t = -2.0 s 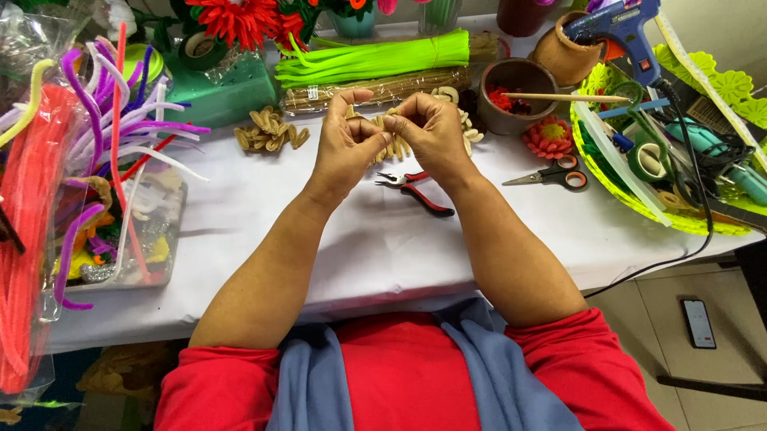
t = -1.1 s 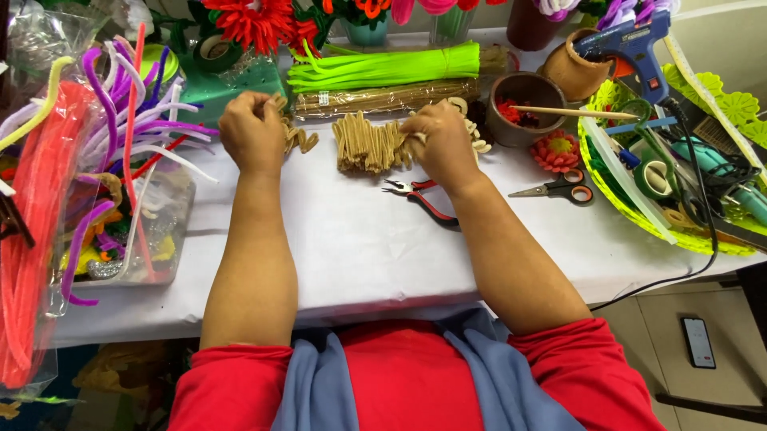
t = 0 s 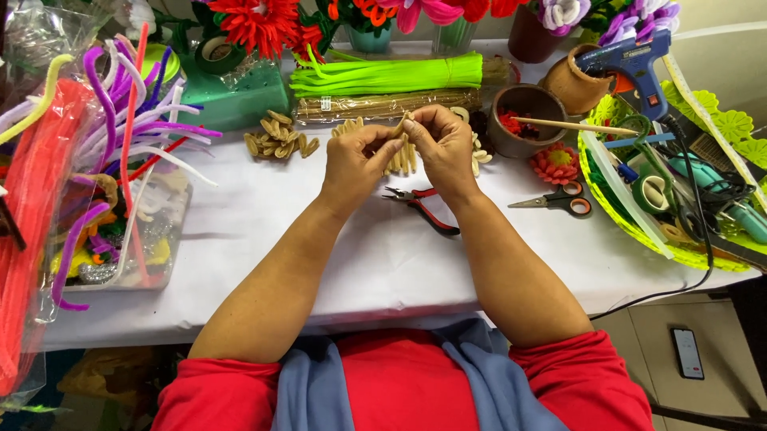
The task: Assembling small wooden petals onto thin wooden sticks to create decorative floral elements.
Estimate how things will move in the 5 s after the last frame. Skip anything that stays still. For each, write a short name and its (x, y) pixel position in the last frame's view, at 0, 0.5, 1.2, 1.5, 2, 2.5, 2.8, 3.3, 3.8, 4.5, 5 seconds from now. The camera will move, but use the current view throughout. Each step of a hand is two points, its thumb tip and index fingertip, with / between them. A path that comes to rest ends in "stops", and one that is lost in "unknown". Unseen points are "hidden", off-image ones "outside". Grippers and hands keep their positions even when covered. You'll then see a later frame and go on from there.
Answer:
short tan pipe cleaner: (399, 128) (407, 125) (408, 123) (415, 120) (408, 119) (407, 110) (400, 122) (398, 124) (400, 122) (417, 114) (395, 115)
left hand: (405, 140)/(403, 134) (402, 148)/(402, 144) (407, 149)/(404, 139) (402, 137)/(403, 135) (402, 137)/(403, 145) (387, 127)/(392, 135) (389, 126)/(392, 124) (393, 131)/(397, 123) (389, 127)/(392, 125) (410, 146)/(409, 149) (388, 129)/(391, 135)
right hand: (405, 120)/(406, 121) (414, 116)/(414, 114) (420, 118)/(426, 110) (423, 122)/(426, 115) (416, 121)/(426, 108) (414, 120)/(416, 112) (405, 122)/(402, 117) (407, 121)/(402, 121) (402, 127)/(399, 125) (408, 119)/(410, 125) (399, 128)/(400, 127)

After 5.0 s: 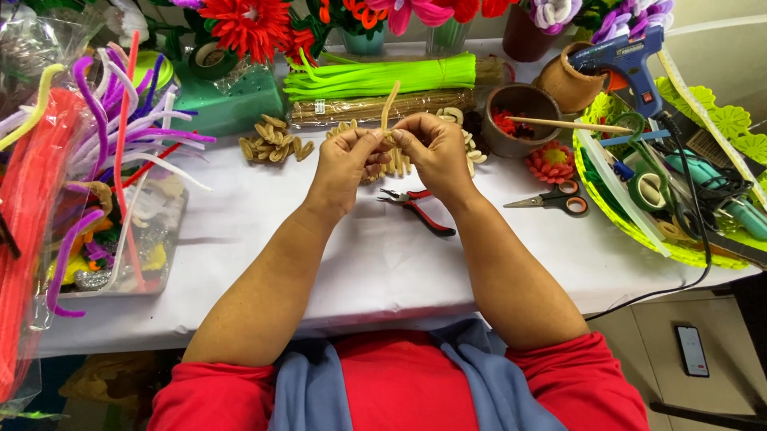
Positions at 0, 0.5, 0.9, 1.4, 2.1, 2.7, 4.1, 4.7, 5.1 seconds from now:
short tan pipe cleaner: (387, 117) (361, 123) (362, 124) (382, 121) (390, 120) (394, 121) (396, 130) (381, 123) (369, 118)
left hand: (381, 131)/(384, 137) (371, 125)/(377, 130) (371, 123)/(376, 131) (380, 144)/(374, 119) (383, 142)/(372, 120) (388, 144)/(388, 144) (382, 148)/(384, 151) (377, 138)/(379, 147) (369, 131)/(372, 140)
right hand: (391, 130)/(393, 129) (389, 136)/(386, 136) (386, 144)/(382, 143) (392, 135)/(390, 135) (384, 138)/(384, 131) (387, 136)/(390, 134) (393, 153)/(393, 152) (383, 146)/(385, 141) (383, 142)/(383, 127)

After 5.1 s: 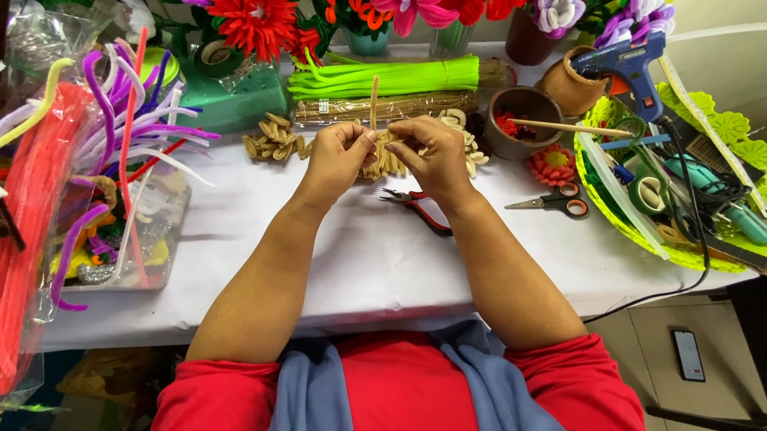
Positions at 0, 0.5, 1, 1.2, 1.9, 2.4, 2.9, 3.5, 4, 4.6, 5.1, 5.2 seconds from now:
short tan pipe cleaner: (374, 119) (375, 119) (376, 121) (377, 121) (385, 132) (381, 120) (401, 129) stops
left hand: (373, 131)/(376, 141) (375, 132)/(376, 140) (375, 133)/(377, 142) (375, 136)/(377, 143) (379, 136)/(381, 139) (371, 124)/(376, 132) (391, 146)/(388, 152) (395, 146)/(397, 154) (388, 135)/(391, 142) stops
right hand: (388, 143)/(388, 127) (391, 142)/(392, 140) (391, 142)/(394, 142) (391, 142)/(393, 143) (397, 135)/(395, 136) (437, 101)/(431, 105) (395, 139)/(400, 133) (418, 121)/(411, 103) (394, 133)/(389, 131) (396, 131)/(392, 134) stops

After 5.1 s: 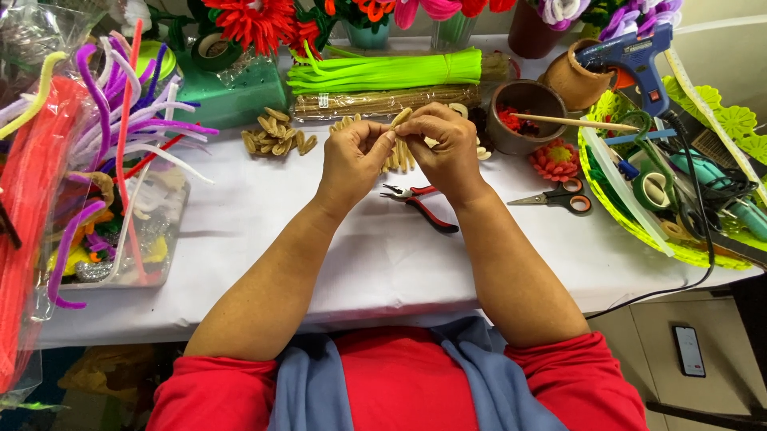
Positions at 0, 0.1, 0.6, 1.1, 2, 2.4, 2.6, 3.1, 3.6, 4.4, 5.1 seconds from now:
right hand: (401, 127)/(395, 132) (401, 128)/(395, 133) (402, 129)/(394, 134) (400, 132)/(394, 137) (401, 132)/(400, 122) (400, 133)/(401, 123) (400, 134)/(401, 124) (395, 133)/(399, 121) (397, 139)/(400, 126) (397, 137)/(402, 118) (391, 147)/(401, 120)

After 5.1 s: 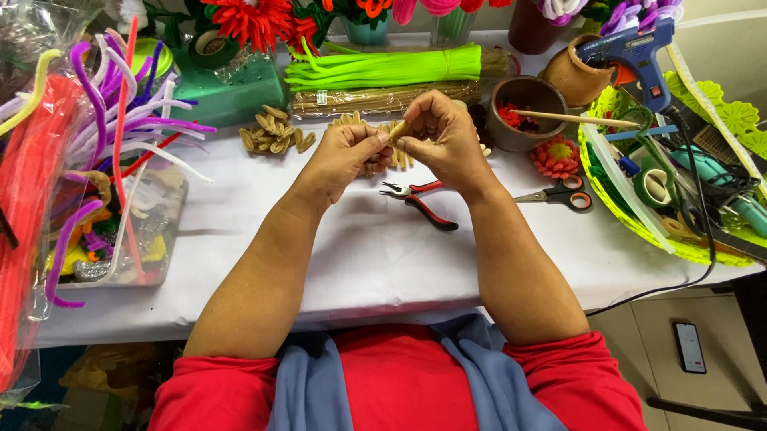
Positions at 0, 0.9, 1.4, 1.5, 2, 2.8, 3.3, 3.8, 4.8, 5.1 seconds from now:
short tan pipe cleaner: (397, 131) (402, 130) (401, 133) (402, 133) (401, 135) (395, 129) (392, 144) (378, 119) (342, 99) (343, 99)
red and black pliers: (415, 198) (415, 198) (415, 198) (415, 198) (415, 198) (415, 198) (415, 198) (415, 198) (376, 134) (379, 136)
left hand: (387, 136)/(390, 141) (393, 140)/(391, 135) (393, 146)/(393, 147) (393, 147)/(393, 147) (387, 147)/(390, 147) (393, 143)/(396, 149) (398, 149)/(394, 163) (383, 125)/(384, 137) (346, 99)/(354, 115) (348, 102)/(356, 119)
right hand: (390, 145)/(400, 117) (395, 142)/(403, 113) (396, 146)/(402, 117) (396, 145)/(402, 118) (395, 149)/(398, 121) (395, 142)/(402, 115) (395, 156)/(393, 110) (410, 189)/(421, 164) (374, 157)/(389, 132) (374, 157)/(389, 132)

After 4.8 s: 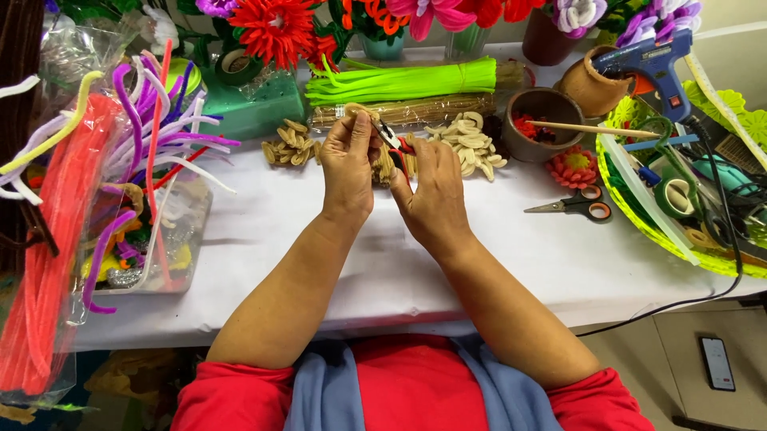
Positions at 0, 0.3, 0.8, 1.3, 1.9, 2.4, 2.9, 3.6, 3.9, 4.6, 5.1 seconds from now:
short tan pipe cleaner: (361, 113) (362, 113) (360, 114) (358, 116) (359, 117) (360, 117) (359, 117) (369, 120) stops
left hand: (365, 112)/(372, 128) (366, 116)/(374, 132) (366, 117)/(374, 131) (365, 117)/(375, 131) (367, 122)/(377, 135) (368, 120)/(378, 135) (368, 121)/(380, 136) (379, 123)/(389, 137) stops
right hand: (392, 168)/(407, 144) (392, 168)/(407, 144) (389, 174)/(400, 152) (388, 175)/(398, 160) (390, 177)/(400, 163) (391, 176)/(402, 165) (389, 177)/(401, 166) (390, 175)/(403, 158) (393, 172)/(404, 151) (395, 170)/(407, 142) (398, 172)/(405, 156)

